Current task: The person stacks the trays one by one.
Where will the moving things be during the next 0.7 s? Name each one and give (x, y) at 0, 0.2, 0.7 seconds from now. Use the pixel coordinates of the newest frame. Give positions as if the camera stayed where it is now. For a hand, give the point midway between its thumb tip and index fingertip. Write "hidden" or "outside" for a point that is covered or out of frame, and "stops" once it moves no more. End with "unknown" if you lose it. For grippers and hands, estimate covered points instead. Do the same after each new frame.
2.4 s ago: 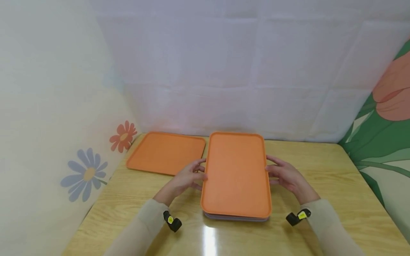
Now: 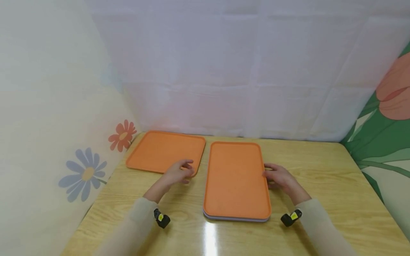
left hand: (181, 165) (168, 159) (145, 152)

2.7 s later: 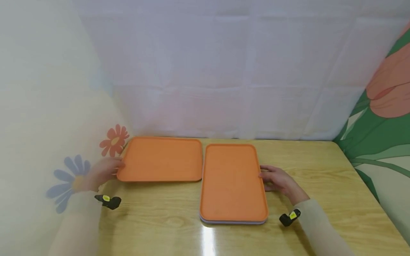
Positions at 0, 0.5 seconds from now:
left hand: (116, 165) (109, 154)

